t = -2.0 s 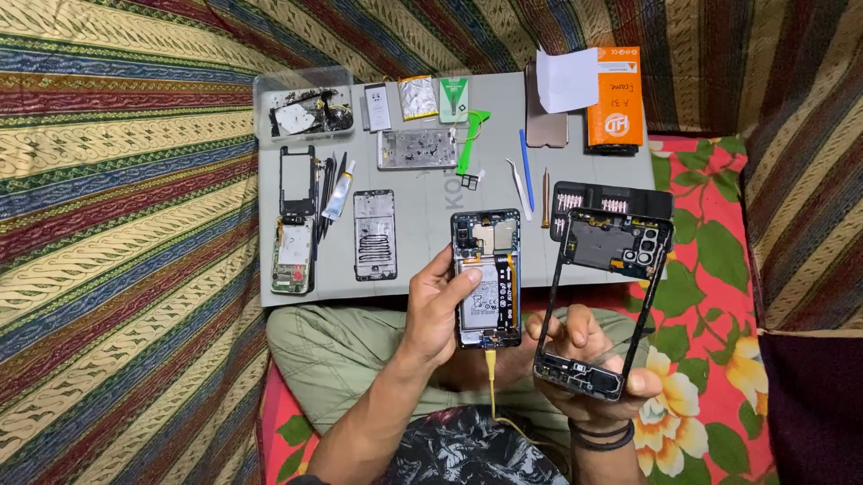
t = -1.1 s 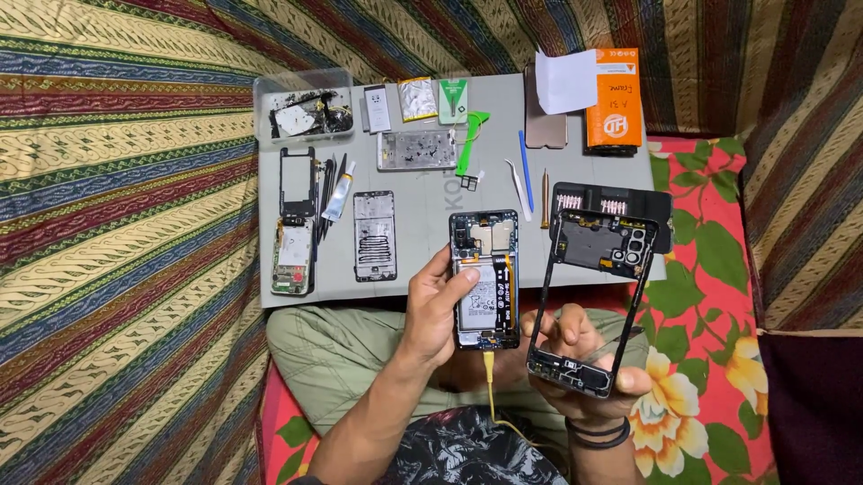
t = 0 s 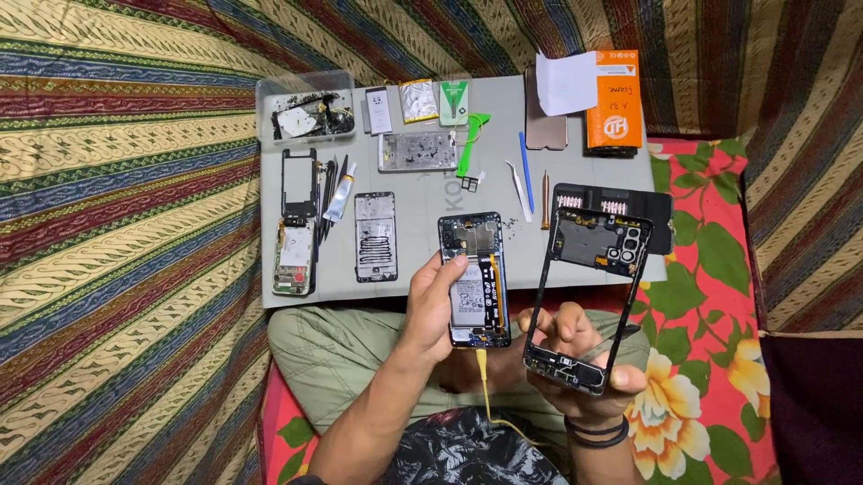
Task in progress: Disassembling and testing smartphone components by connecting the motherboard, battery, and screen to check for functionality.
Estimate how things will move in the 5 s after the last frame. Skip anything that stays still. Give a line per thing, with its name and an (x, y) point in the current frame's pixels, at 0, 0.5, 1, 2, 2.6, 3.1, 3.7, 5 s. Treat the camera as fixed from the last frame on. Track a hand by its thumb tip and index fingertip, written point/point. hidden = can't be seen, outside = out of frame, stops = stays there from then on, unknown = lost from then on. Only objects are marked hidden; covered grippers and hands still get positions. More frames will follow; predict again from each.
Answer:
opened smartphone with exposed battery: (475, 280) (477, 292) (475, 286) (492, 284) (465, 272) (467, 277) stops
black phone midframe: (588, 300) (588, 300) (586, 300) (620, 280) (599, 289) (582, 303) (575, 303) (555, 295)
flat metal pry tool: (612, 341) (610, 340) (610, 340) (633, 327) (620, 331) (606, 340) (602, 340) hidden
yellow charging cable: (487, 400) (481, 403) (497, 404) (540, 402) (505, 394) (506, 398) (502, 398) (495, 399)
left hand: (461, 263)/(474, 255) (464, 275)/(475, 264) (457, 263)/(469, 259) (479, 281)/(482, 261) (450, 264)/(457, 256) (445, 267)/(462, 237) (427, 262)/(465, 243) (431, 264)/(456, 247)
right hand: (618, 372)/(566, 329) (615, 370)/(566, 331) (612, 370)/(566, 330) (641, 350)/(596, 306) (630, 355)/(568, 285) (618, 371)/(537, 304) (623, 367)/(538, 307) (605, 354)/(559, 353)

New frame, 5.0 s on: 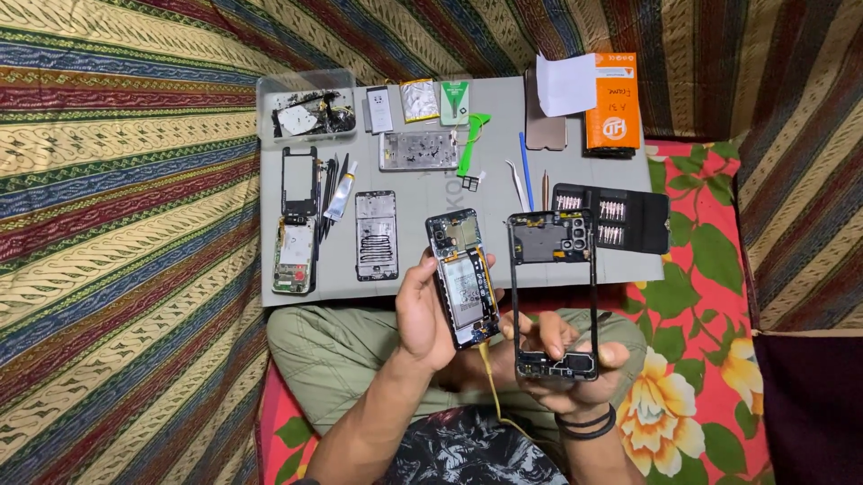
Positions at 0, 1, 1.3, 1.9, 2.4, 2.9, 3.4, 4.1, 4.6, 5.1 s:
black phone midframe: (554, 294) (519, 290) (518, 288) (530, 289) (530, 290) (532, 287) (536, 282) stops
left hand: (431, 264)/(455, 246) (425, 255)/(470, 243) (426, 256)/(467, 250) (426, 258)/(466, 249) (429, 259)/(472, 251) (427, 258)/(472, 251) (425, 260)/(470, 245) (426, 258)/(475, 247) (427, 256)/(479, 251) (426, 257)/(480, 253)
right hand: (604, 352)/(558, 351) (559, 328)/(526, 335) (563, 321)/(525, 335) (583, 318)/(542, 341) (583, 321)/(541, 341) (582, 318)/(544, 341) (586, 312)/(549, 339) stops

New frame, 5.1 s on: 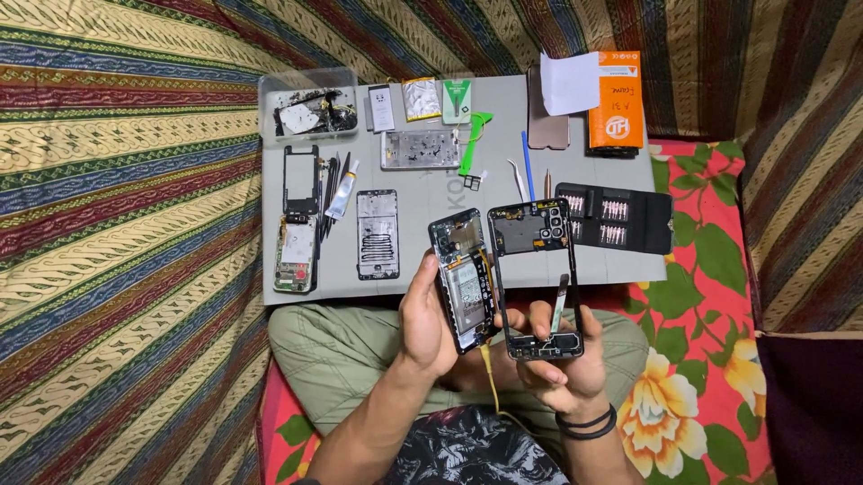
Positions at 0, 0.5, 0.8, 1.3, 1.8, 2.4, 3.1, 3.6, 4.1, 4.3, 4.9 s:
opened smartphone with exposed battery: (464, 280) (463, 279) (462, 280) (466, 279) (477, 289) (481, 289) stops
black phone midframe: (535, 279) (535, 277) (534, 277) (532, 284) (520, 295) stops
flat metal pry tool: (560, 303) (559, 303) (558, 302) (561, 313) (551, 319) stops
left hand: (429, 255)/(483, 252) (429, 256)/(479, 251) (429, 255)/(477, 249) (440, 261)/(465, 241) (473, 284)/(461, 241) (477, 285)/(465, 241) (477, 290)/(467, 244) stops
right hand: (584, 308)/(547, 335) (583, 308)/(547, 334) (581, 309)/(544, 332) (573, 323)/(533, 335) (560, 337)/(524, 319) (564, 341)/(522, 325) (563, 345)/(524, 326) stops

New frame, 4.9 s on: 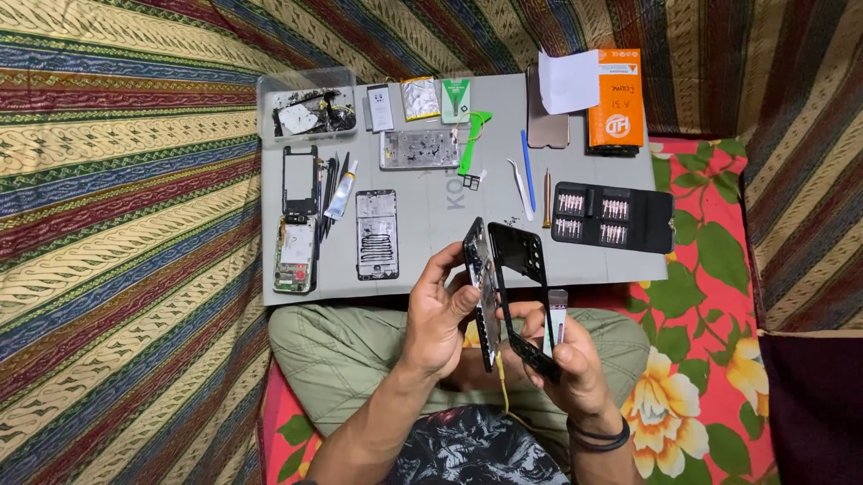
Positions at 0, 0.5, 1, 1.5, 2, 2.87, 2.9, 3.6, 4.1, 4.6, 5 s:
black phone midframe: (523, 299) (525, 302) (528, 303) (535, 300) (551, 297) (552, 296) (552, 296) (549, 296) (544, 295) stops
flat metal pry tool: (556, 322) (560, 323) (563, 324) (567, 325) (576, 323) (574, 323) (574, 323) (573, 322) (569, 321) stops
left hand: (478, 297)/(467, 247) (468, 293)/(468, 246) (453, 280)/(472, 247) (436, 267)/(476, 256) (427, 264)/(482, 248) (428, 264)/(482, 246) (428, 264)/(482, 246) (429, 265)/(481, 246) (426, 264)/(477, 244) (425, 263)/(481, 259) (425, 263)/(480, 261)
right hand: (558, 349)/(525, 334) (564, 351)/(531, 335) (569, 353)/(532, 337) (576, 351)/(537, 337) (593, 346)/(545, 333) (593, 344)/(546, 332) (593, 344)/(546, 332) (590, 345)/(543, 331) (587, 342)/(539, 330) stops

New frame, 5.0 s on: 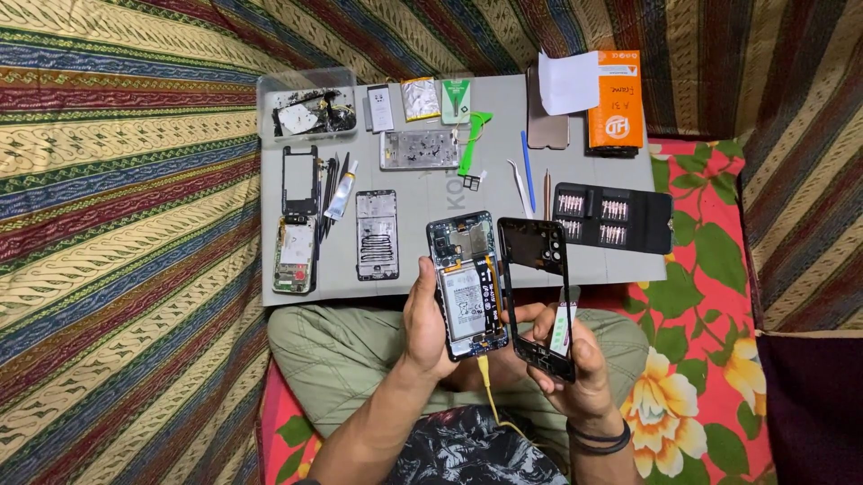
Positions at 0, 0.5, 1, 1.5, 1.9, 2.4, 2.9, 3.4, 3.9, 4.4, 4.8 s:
black phone midframe: (537, 296) (536, 295) (533, 295) (532, 295) (550, 294) stops
right hand: (579, 341)/(535, 333) (578, 341)/(535, 330) (574, 339)/(533, 329) (574, 337)/(531, 329) (602, 329)/(548, 332) (609, 323)/(556, 332) stops

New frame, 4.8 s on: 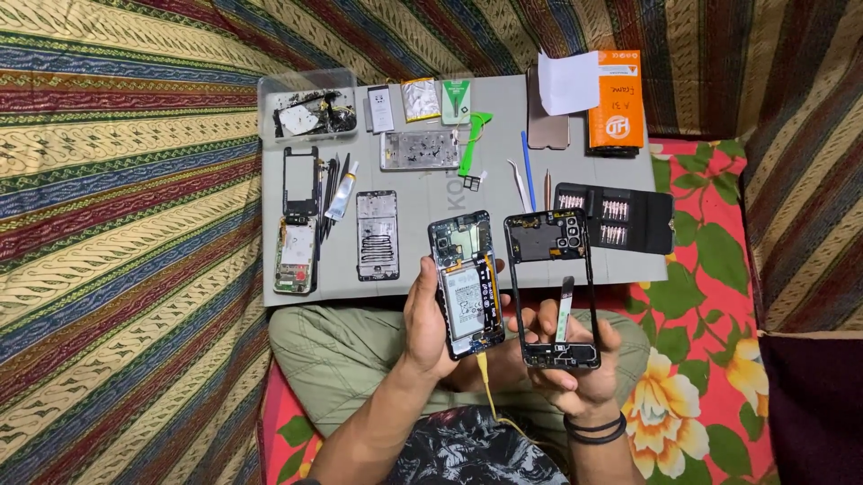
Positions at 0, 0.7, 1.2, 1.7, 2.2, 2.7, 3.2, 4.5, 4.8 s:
right hand: (604, 319)/(552, 329) (605, 319)/(553, 328) (605, 320)/(553, 329) (603, 321)/(552, 328) (604, 321)/(552, 328) (604, 322)/(552, 327) (604, 320)/(553, 328) (609, 327)/(564, 345) (607, 328)/(563, 349)

